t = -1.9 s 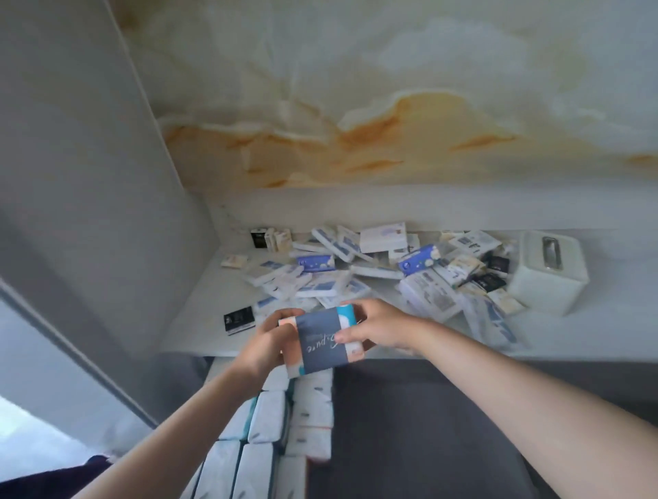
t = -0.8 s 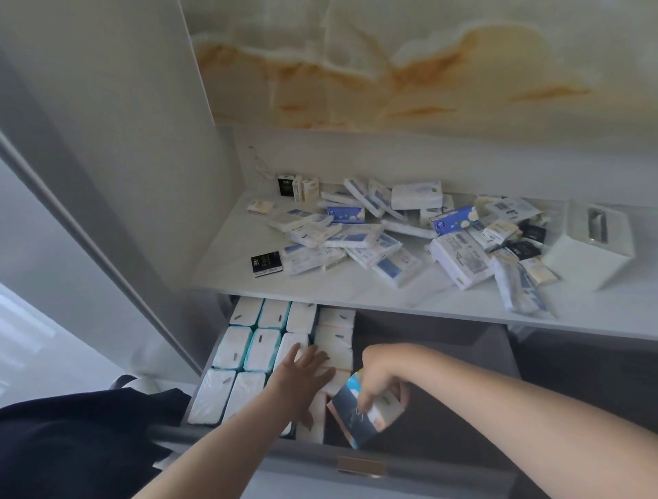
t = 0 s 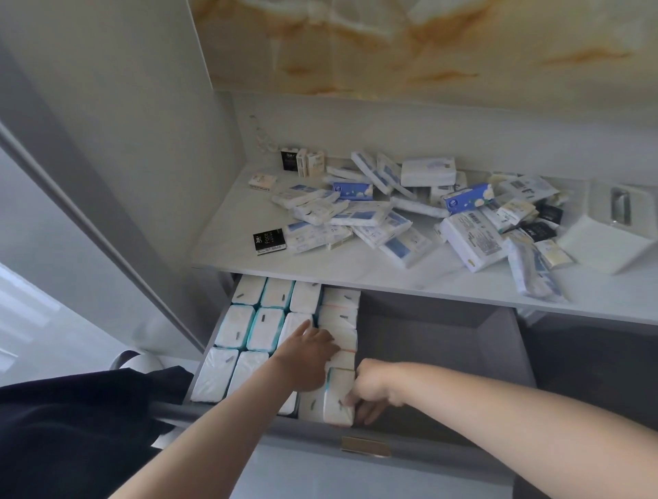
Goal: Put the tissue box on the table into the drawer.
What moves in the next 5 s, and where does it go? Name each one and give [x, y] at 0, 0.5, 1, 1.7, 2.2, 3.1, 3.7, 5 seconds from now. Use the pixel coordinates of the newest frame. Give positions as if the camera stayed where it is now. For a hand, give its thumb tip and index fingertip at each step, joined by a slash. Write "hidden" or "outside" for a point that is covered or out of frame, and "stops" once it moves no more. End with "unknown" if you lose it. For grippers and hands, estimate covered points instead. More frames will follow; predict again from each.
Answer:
navy and peach tissue pack: [340, 396] [340, 394] [345, 413] stops
white tissue pack with yellow and teal trim: [529, 188] [529, 188] [529, 188] [529, 188] [529, 188] [514, 189] [502, 169] [334, 302]
white tissue pack with yellow and teal trim: [498, 214] [498, 214] [498, 214] [498, 214] [498, 214] [489, 162] [473, 150] [268, 343]
left hand: [319, 364]/[339, 338] [333, 399]/[341, 335] [348, 343]/[351, 313] [514, 200]/[517, 188] [502, 188]/[474, 187] [491, 178]/[475, 145] [465, 179]/[445, 135] [335, 301]/[328, 289]
right hand: [347, 406]/[347, 402] [339, 406]/[358, 330] [352, 371]/[353, 328] [538, 207]/[522, 191] [549, 211]/[518, 202] [505, 208]/[517, 187] [486, 188]/[517, 159] [331, 345]/[332, 259]

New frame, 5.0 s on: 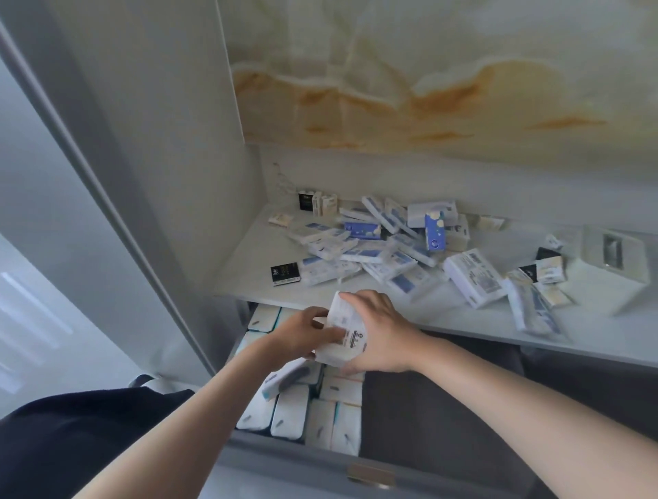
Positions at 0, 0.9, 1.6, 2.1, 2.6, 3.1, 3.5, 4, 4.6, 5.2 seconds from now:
white tissue pack with yellow and teal trim: [343, 331] [394, 403] [382, 354] [382, 362] [375, 359] stops
white tissue pack with yellow and teal trim: [287, 377] [287, 377] [287, 377] [287, 377] [299, 375] [339, 357] [407, 400] [375, 397] stops
left hand: [344, 329]/[338, 318] [356, 446]/[347, 456] [364, 378]/[370, 374] [347, 375]/[354, 345] [336, 379]/[334, 333] [365, 364]/[352, 304] [385, 390]/[380, 348] [362, 397]/[364, 359] [373, 374]/[378, 345] [441, 239]/[449, 225]
right hand: [339, 370]/[342, 291] [401, 399]/[409, 388] [392, 363]/[390, 347] [376, 359]/[392, 368] [397, 368]/[389, 374] [348, 325]/[347, 349] [400, 383]/[400, 383] [365, 404]/[376, 393] [389, 361]/[388, 353] [477, 241]/[469, 230]

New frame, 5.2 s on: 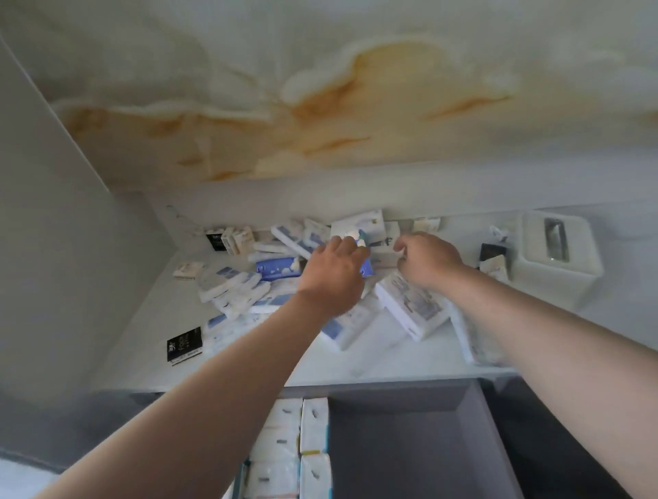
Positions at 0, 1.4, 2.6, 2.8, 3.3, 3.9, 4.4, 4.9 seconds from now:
bright blue tissue pack: [363, 257] [342, 261] stops
navy and peach tissue pack: [387, 247] [392, 238] outside outside outside outside stops
left hand: [356, 270]/[364, 249] [378, 257]/[380, 227] outside outside outside/[317, 487] [327, 490]/[331, 441] [403, 339]/[401, 308] [441, 336]/[402, 281]
right hand: [402, 260]/[394, 247] [407, 256]/[400, 222] outside outside outside [349, 468]/[345, 434] [461, 351]/[452, 307] [432, 324]/[430, 284]

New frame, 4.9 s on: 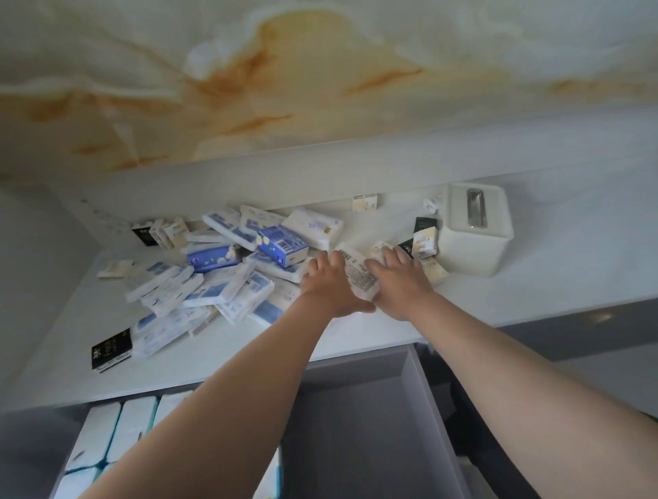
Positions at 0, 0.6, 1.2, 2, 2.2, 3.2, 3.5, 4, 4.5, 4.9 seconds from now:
white and lilac tissue pack: [356, 274] [295, 288] [291, 391] [342, 430] [346, 445] [370, 381] stops
left hand: [375, 310]/[338, 260] [303, 317]/[281, 271] [277, 379]/[275, 369] [307, 459]/[310, 435] [322, 439]/[331, 415] [353, 404]/[359, 394] [347, 395]/[351, 385] [307, 298]/[311, 293] [301, 237]/[295, 223] [300, 238]/[288, 220]
right hand: [368, 299]/[365, 260] [302, 312]/[299, 265] [309, 415]/[281, 336] [355, 464]/[339, 401] [370, 458]/[334, 413] [394, 412]/[379, 397] [385, 402]/[366, 386] [340, 292]/[331, 291] [319, 248]/[324, 219] [322, 245]/[329, 227]

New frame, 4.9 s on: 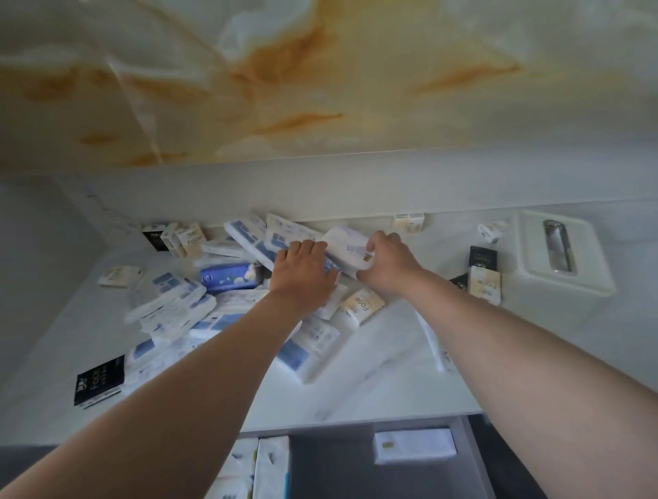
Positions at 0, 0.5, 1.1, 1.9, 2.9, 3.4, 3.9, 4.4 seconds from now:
white and lilac tissue pack: [349, 249] [345, 265] outside [404, 486] [404, 493] [417, 493] stops
bunch of white and blue wipe packets: [232, 313] [232, 313] [232, 313] [232, 313] [232, 313] [232, 313] [247, 328] [243, 299]
left hand: [334, 263]/[322, 238] [316, 243]/[289, 222] [302, 457]/[307, 422] outside/[384, 494] [378, 484]/[367, 439] [243, 375]/[259, 359] [218, 343]/[233, 304] [205, 295]/[218, 280]
right hand: [359, 272]/[368, 250] [360, 288]/[366, 262] outside/[334, 411] [442, 483]/[418, 460] [414, 490]/[398, 461] [306, 388]/[295, 372] [284, 351]/[246, 299] [282, 293]/[274, 258]

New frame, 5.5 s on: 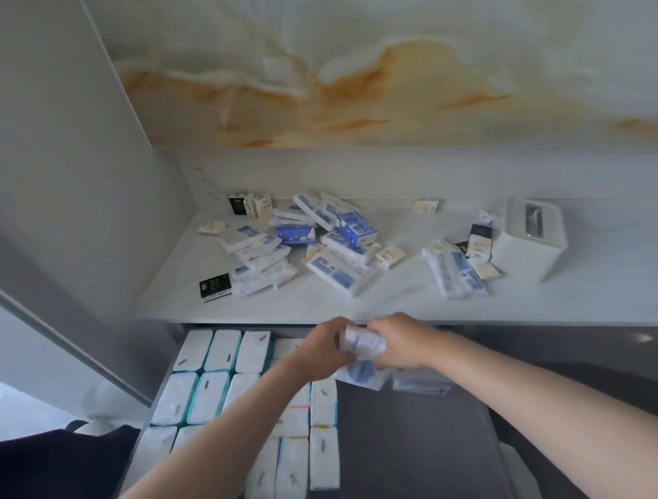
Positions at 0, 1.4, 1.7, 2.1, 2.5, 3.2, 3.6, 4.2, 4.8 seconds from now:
white and blue wipe packet: [338, 270] [338, 270] [338, 270] [338, 270] [329, 268] [319, 243] [315, 258] [312, 252] [356, 366]
white and blue wipe packet: [263, 254] [263, 254] [263, 254] [263, 254] [263, 254] [279, 260] [277, 267] [275, 268] [337, 352]
left hand: [356, 359]/[357, 334] [333, 350]/[336, 339] [339, 353]/[341, 337] [332, 335]/[332, 327] [288, 276]/[291, 262] [286, 274]/[274, 247] [274, 275]/[276, 259] [259, 234]/[258, 230] [344, 343]/[347, 330]
right hand: [376, 369]/[379, 348] [370, 354]/[375, 348] [370, 358]/[377, 348] [359, 324]/[361, 322] [330, 285]/[326, 267] [330, 244]/[322, 229] [307, 248]/[311, 245] [319, 245]/[313, 242] [354, 363]/[361, 329]

